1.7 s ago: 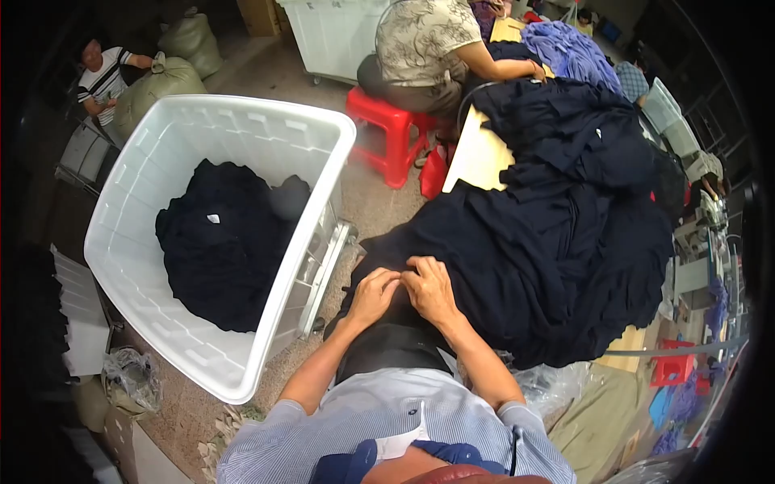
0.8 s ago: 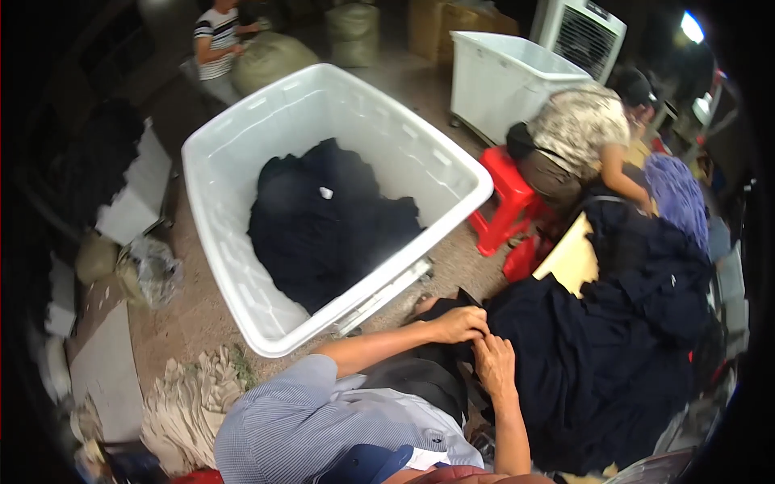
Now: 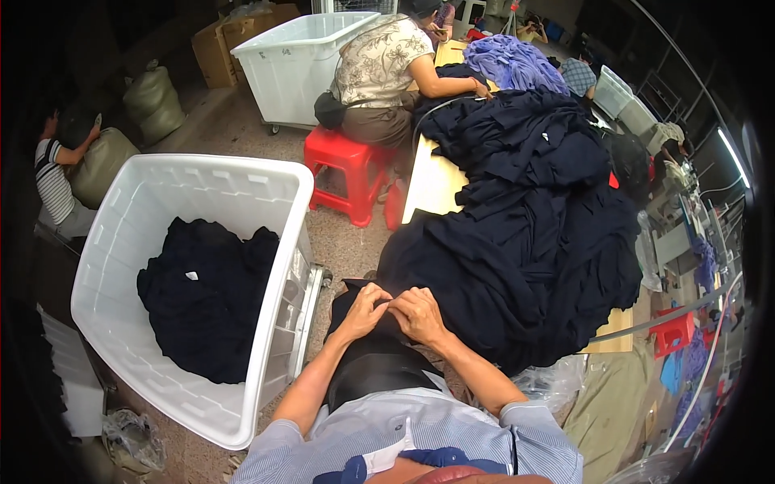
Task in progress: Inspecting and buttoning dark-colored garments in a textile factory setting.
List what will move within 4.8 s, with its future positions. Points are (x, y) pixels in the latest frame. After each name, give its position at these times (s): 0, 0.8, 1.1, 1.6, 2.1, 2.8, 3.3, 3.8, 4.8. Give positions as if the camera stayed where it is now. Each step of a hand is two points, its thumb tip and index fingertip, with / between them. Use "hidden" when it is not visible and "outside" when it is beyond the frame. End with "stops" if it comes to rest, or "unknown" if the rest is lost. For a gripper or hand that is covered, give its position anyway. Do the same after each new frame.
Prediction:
left hand: (388, 306)/(389, 299) (382, 308)/(385, 299) (385, 308)/(385, 301) (388, 311)/(387, 304) (389, 314)/(388, 306) (390, 309)/(388, 307) (392, 306)/(393, 302) (386, 302)/(383, 295) (373, 301)/(374, 295)
right hand: (392, 311)/(393, 307) (394, 307)/(396, 306) (395, 309)/(395, 309) (396, 311)/(398, 311) (397, 311)/(396, 312) (401, 310)/(401, 312) (402, 307)/(401, 300) (409, 301)/(401, 294) (382, 315)/(377, 309)

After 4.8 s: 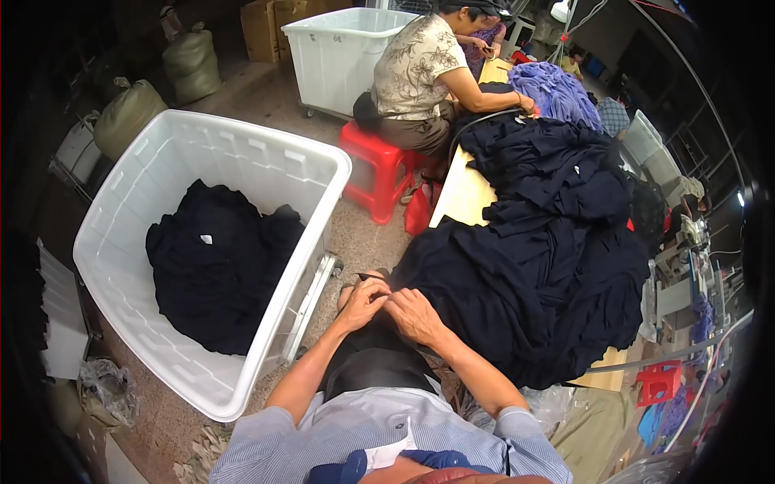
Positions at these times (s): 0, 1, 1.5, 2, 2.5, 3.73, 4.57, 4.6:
left hand: (387, 297)/(389, 291) (382, 301)/(384, 293) (383, 305)/(385, 298) (381, 309)/(382, 303) (382, 309)/(380, 304) (401, 311)/(404, 302) (396, 297)/(400, 291) (397, 297)/(400, 291)
right hand: (393, 312)/(390, 306) (389, 310)/(387, 303) (391, 308)/(392, 306) (390, 311)/(391, 308) (389, 310)/(389, 308) (432, 306)/(429, 301) (411, 311)/(409, 308) (411, 311)/(409, 308)

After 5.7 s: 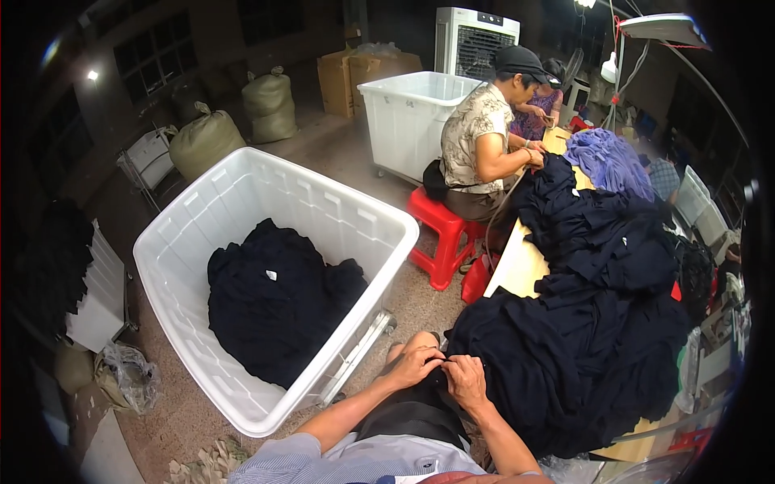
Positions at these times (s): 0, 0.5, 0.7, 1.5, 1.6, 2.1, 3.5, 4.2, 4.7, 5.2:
navy buttoned shirt: (509, 348) (508, 350) (509, 351) (504, 347) (504, 348) (506, 349) (506, 353) (506, 351) (488, 379) (480, 386)
left hand: (439, 362)/(441, 357) (439, 363)/(443, 358) (440, 364)/(443, 359) (433, 369)/(436, 367) (433, 370)/(436, 366) (433, 372)/(436, 365) (438, 363)/(440, 358) (438, 371)/(442, 360) (397, 349)/(383, 348) (388, 363)/(380, 367)
right hand: (445, 370)/(445, 366) (443, 371)/(444, 366) (445, 372)/(445, 370) (440, 372)/(444, 372) (440, 372)/(444, 373) (442, 373)/(443, 368) (446, 370)/(448, 367) (446, 368)/(450, 364) (504, 392)/(503, 367) (497, 395)/(502, 395)

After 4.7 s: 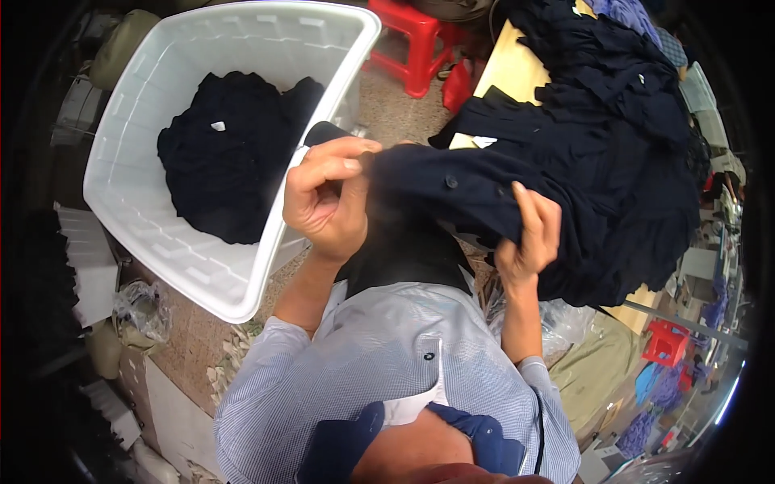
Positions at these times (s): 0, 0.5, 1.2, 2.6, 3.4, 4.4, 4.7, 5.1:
navy buttoned shirt: (503, 200) (494, 211) (486, 207) (474, 205) (465, 205) (463, 200) (466, 198) (464, 210)
left hand: (367, 162)/(345, 164) (357, 185)/(344, 193) (371, 192)/(375, 187) (350, 171)/(347, 176) (327, 161)/(348, 152) (342, 171)/(378, 168) (334, 165)/(362, 166) (350, 166)/(374, 165)
right hand: (517, 218)/(517, 184) (511, 222)/(520, 224) (500, 224)/(506, 215) (495, 209)/(502, 202) (472, 209)/(477, 191) (480, 227)/(485, 199) (467, 221)/(469, 207) (475, 238)/(483, 210)

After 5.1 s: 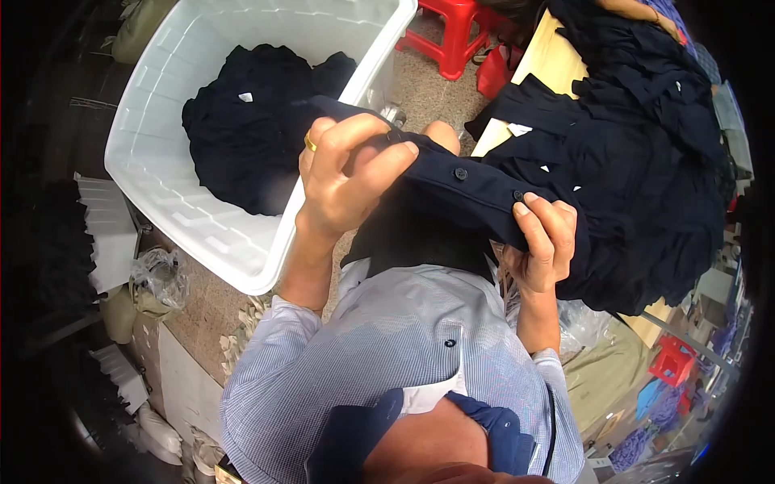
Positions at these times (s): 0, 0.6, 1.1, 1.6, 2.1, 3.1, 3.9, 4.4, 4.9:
navy buttoned shirt: (496, 200) (522, 200) (404, 205) (473, 119) hidden hidden hidden hidden hidden
navy shirt with white logo: hidden hidden hidden hidden hidden (651, 209) (651, 209) (648, 201) (703, 210)
left hand: (382, 145)/(407, 145) (442, 202)/(467, 169) (238, 142)/(226, 138) (328, 9)/outside unknown
right hand: (505, 230)/(516, 202) (482, 230)/(489, 207) (498, 229)/(505, 208) (606, 196)/(592, 182) (598, 201)/(595, 197) (636, 185)/(665, 194) (638, 169)/(648, 159) (701, 198)/(704, 207) (675, 88)/(678, 92)

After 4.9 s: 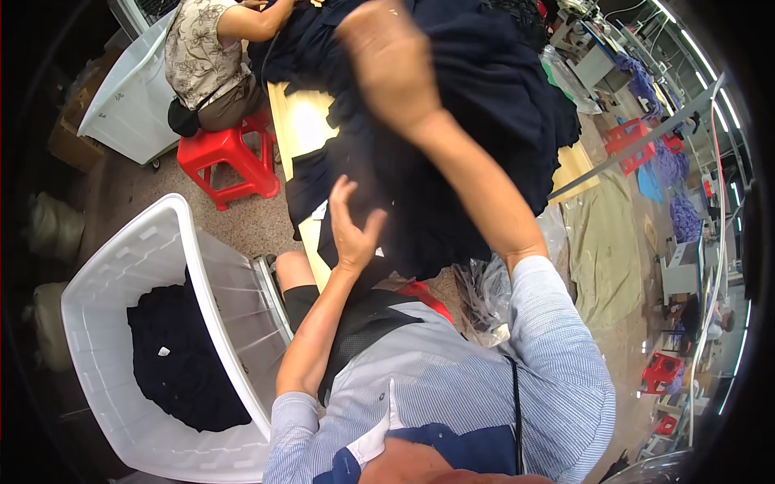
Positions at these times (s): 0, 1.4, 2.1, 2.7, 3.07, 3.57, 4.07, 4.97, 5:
navy shirt with white logo: (466, 109) (296, 170) (218, 135) (296, 209) (284, 204) (358, 224) (340, 251) (305, 274) (291, 280)
left hand: (381, 208)/(358, 181) (95, 217)/(116, 193) (28, 277)/(25, 241) (76, 248)/(87, 244) (180, 369)/(173, 346) (329, 321)/(301, 291) (371, 315)/(336, 293) (245, 334)/(249, 315) (233, 342)/(235, 323)
right hand: (355, 45)/(364, 43) (556, 58)/(551, 31) (564, 15)/(557, 10) (534, 25)/(526, 28) (556, 69)/(551, 54) (398, 233)/(362, 205) (358, 277)/(353, 270) (358, 123)/(366, 120) (364, 106)/(373, 101)

